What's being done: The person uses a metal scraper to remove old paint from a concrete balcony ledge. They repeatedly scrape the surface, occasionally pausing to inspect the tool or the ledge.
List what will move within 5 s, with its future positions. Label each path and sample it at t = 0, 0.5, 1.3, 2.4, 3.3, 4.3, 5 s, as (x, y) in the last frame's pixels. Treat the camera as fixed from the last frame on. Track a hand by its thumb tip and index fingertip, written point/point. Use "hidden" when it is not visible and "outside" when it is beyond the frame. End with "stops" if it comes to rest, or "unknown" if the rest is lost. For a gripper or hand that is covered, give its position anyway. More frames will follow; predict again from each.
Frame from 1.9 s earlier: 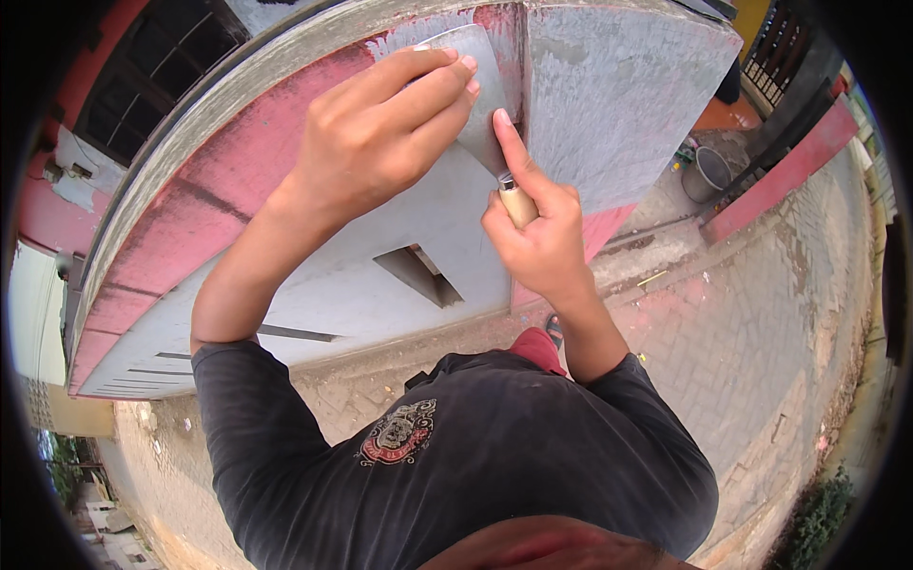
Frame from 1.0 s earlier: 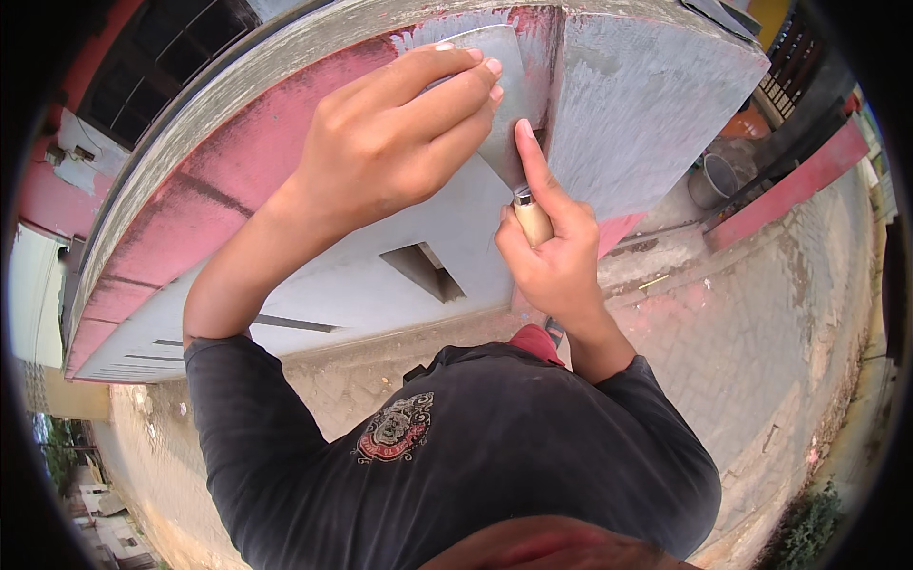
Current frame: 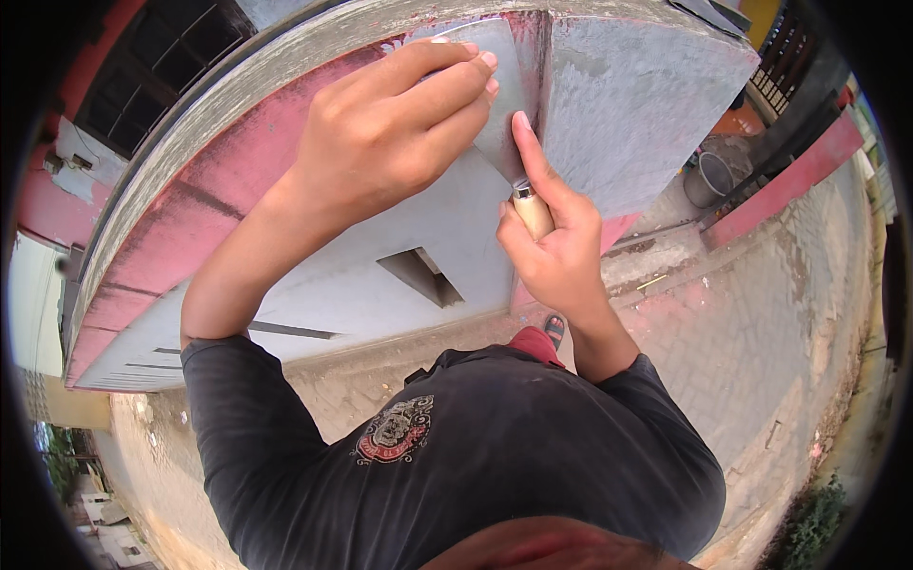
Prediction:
metal scraper with wooden handle: (501, 137) (502, 113) (503, 133) (509, 127) (514, 156) (527, 112) (494, 148)
left hand: (448, 115)/(475, 90) (451, 92)/(478, 68) (460, 87)/(481, 73) (468, 86)/(478, 80) (473, 117)/(494, 99) (488, 89)/(513, 66) (462, 120)/(465, 107)
right hand: (513, 218)/(512, 126) (515, 206)/(516, 111) (521, 207)/(515, 115) (525, 208)/(518, 121) (527, 224)/(522, 136) (535, 193)/(537, 105) (508, 231)/(488, 128)

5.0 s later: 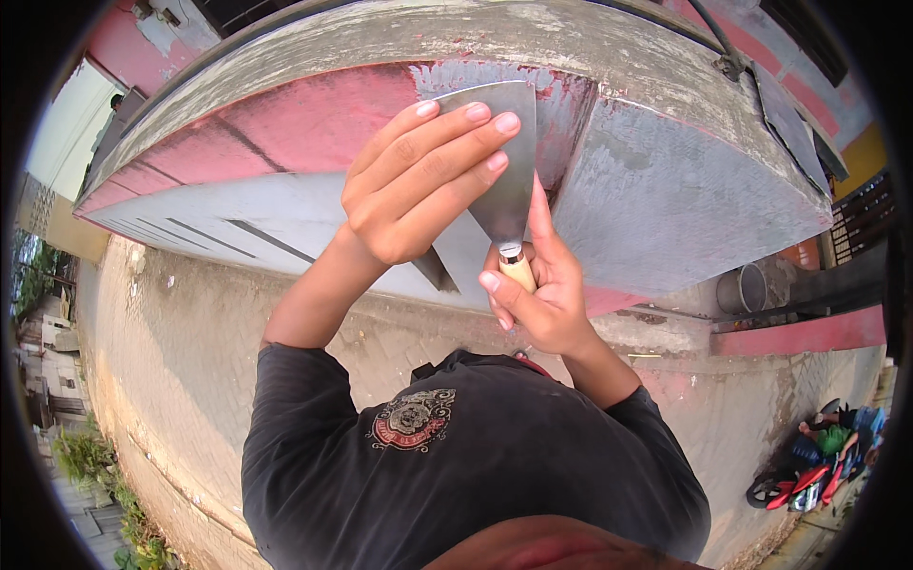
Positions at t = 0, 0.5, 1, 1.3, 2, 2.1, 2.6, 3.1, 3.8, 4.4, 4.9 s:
metal scraper with wooden handle: (504, 195) (495, 223) (502, 194) (470, 263) (509, 260) (508, 257) (501, 236) (500, 237) (493, 226) stops
left hand: (480, 158)/(488, 147) (428, 223)/(456, 215) (417, 279)/(436, 268) (414, 288)/(435, 277) (448, 258)/(472, 225) (483, 252)/(512, 223) (516, 202)/(540, 202) (523, 187)/(545, 192) (518, 189)/(535, 195) (523, 183)/(542, 188) (527, 184)/(544, 187)
right hand: (484, 276)/(516, 168) (501, 288)/(513, 205) (498, 263)/(483, 201) (492, 304)/(475, 277) (523, 309)/(531, 246) (521, 307)/(523, 247) (523, 273)/(501, 282) (523, 261)/(488, 271) (512, 265)/(480, 282) (512, 267)/(489, 274) (516, 264)/(489, 271)

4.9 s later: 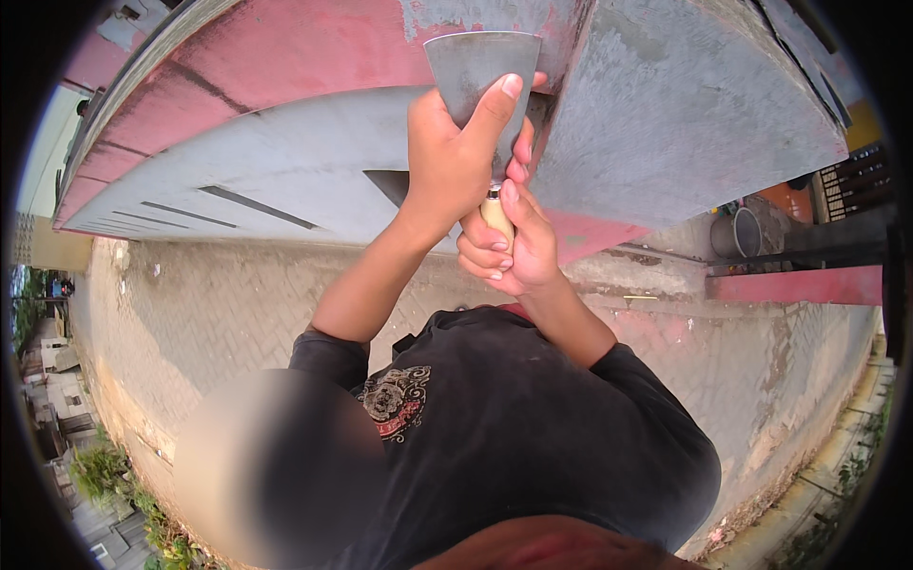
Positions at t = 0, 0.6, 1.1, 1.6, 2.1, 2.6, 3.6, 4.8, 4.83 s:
metal scraper with wooden handle: (489, 134) (499, 107) (500, 120) (501, 136) (509, 135) (508, 150) (502, 133) (517, 128) (516, 143)
left hand: (522, 85)/(540, 94) (535, 60)/(550, 70) (533, 59)/(545, 65) (537, 72)/(550, 78) (543, 89)/(541, 112) (544, 82)/(539, 108) (534, 79)/(530, 105) (556, 67)/(549, 93) (553, 69)/(547, 98)
right hand: (513, 184)/(482, 192) (528, 168)/(502, 179) (523, 169)/(504, 181) (522, 171)/(506, 182) (529, 182)/(510, 199) (531, 179)/(510, 193) (524, 177)/(504, 189) (540, 174)/(522, 180) (541, 177)/(524, 183)

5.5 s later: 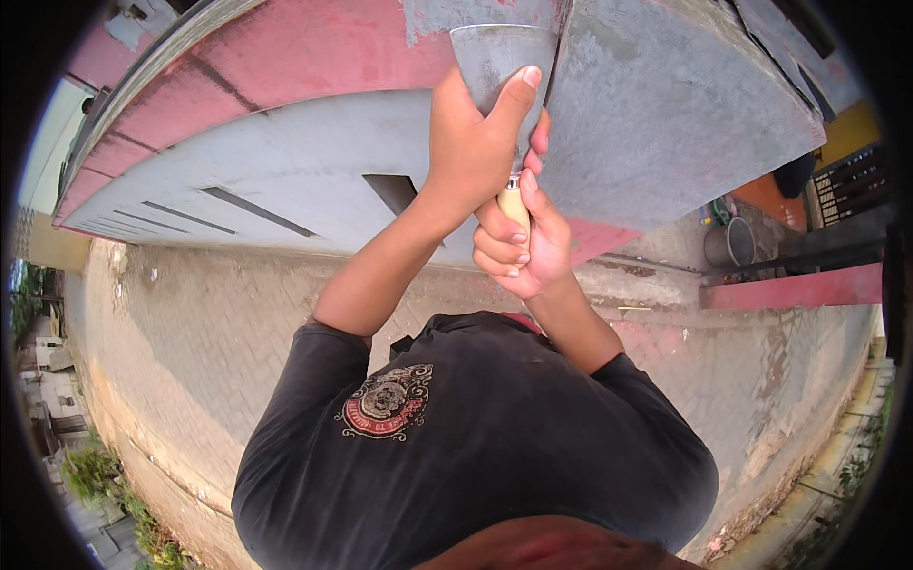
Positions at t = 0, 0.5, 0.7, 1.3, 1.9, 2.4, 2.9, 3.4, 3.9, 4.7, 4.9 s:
metal scraper with wooden handle: (508, 125) (513, 120) (512, 117) (501, 80) (483, 105) (514, 211) (539, 207) (465, 212) (498, 150) (486, 157) (489, 151)
left hand: (542, 62)/(538, 87) (545, 64)/(541, 82) (544, 62)/(544, 81) (411, 217)/(423, 213) (416, 283)/(428, 278) (441, 339)/(451, 334) (403, 311)/(410, 304) (407, 225)/(428, 209) (474, 114)/(494, 104) (475, 121)/(480, 116) (475, 116)/(484, 109)
right hand: (535, 161)/(522, 172) (533, 159)/(511, 170) (535, 158)/(511, 172) (529, 130)/(506, 150) (514, 143)/(494, 155) (518, 252)/(501, 231) (533, 246)/(542, 211) (461, 248)/(507, 198) (475, 195)/(523, 139) (470, 197)/(516, 144) (472, 197)/(514, 142)

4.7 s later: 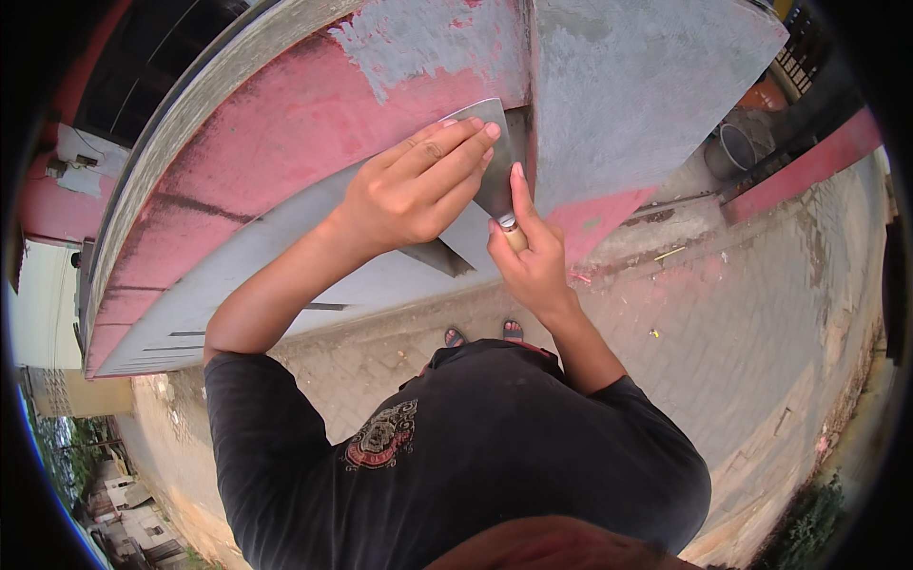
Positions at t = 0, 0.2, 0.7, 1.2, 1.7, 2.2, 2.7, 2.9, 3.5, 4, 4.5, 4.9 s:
metal scraper with wooden handle: (492, 182) (494, 176) (488, 157) (487, 155) (487, 169) (493, 161) (502, 162) (506, 148) (510, 147) (494, 133) (492, 137) (490, 126)
left hand: (469, 153)/(473, 147) (467, 148)/(474, 138) (467, 139)/(462, 137) (460, 137)/(459, 133) (460, 137)/(461, 134) (469, 126)/(466, 123) (474, 120)/(479, 107) (476, 107)/(477, 102) (466, 98)/(483, 88) (455, 87)/(455, 87) stops
right hand: (490, 224)/(514, 158) (492, 224)/(511, 156) (495, 216)/(508, 148) (491, 218)/(507, 143) (493, 227)/(507, 148) (496, 222)/(509, 139) (509, 212)/(522, 131) (514, 205)/(527, 121) (519, 194)/(528, 110) (509, 192)/(518, 100) (504, 188)/(515, 95) (500, 192)/(508, 100)

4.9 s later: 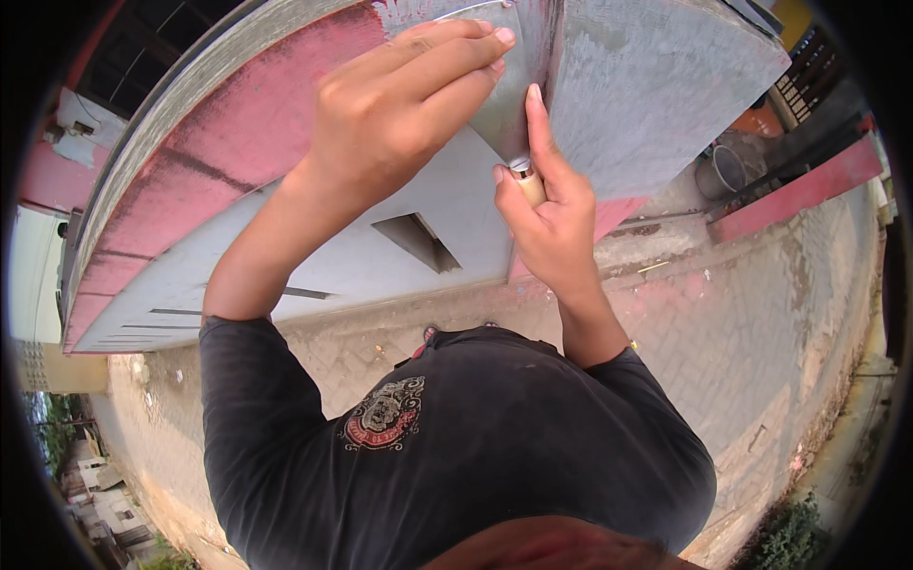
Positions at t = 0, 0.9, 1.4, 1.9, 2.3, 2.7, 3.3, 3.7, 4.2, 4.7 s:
metal scraper with wooden handle: (504, 117) (503, 120) (503, 103) (513, 101) (539, 127) (465, 210) (473, 238) (439, 300) (449, 389) (559, 360)
left hand: (473, 78)/(476, 74) (462, 72)/(479, 68) (463, 64)/(478, 58) (480, 61)/(489, 44) (447, 319)/(461, 309) outside outside outside outside (468, 526)/(486, 521)
right hand: (505, 182)/(521, 96) (503, 184)/(522, 94) (500, 172)/(523, 86) (512, 156)/(540, 71) (534, 182)/(570, 110) (487, 253)/(487, 188) (490, 286)/(494, 221) (459, 345)/(461, 284) (461, 420)/(470, 377) (557, 394)/(575, 351)

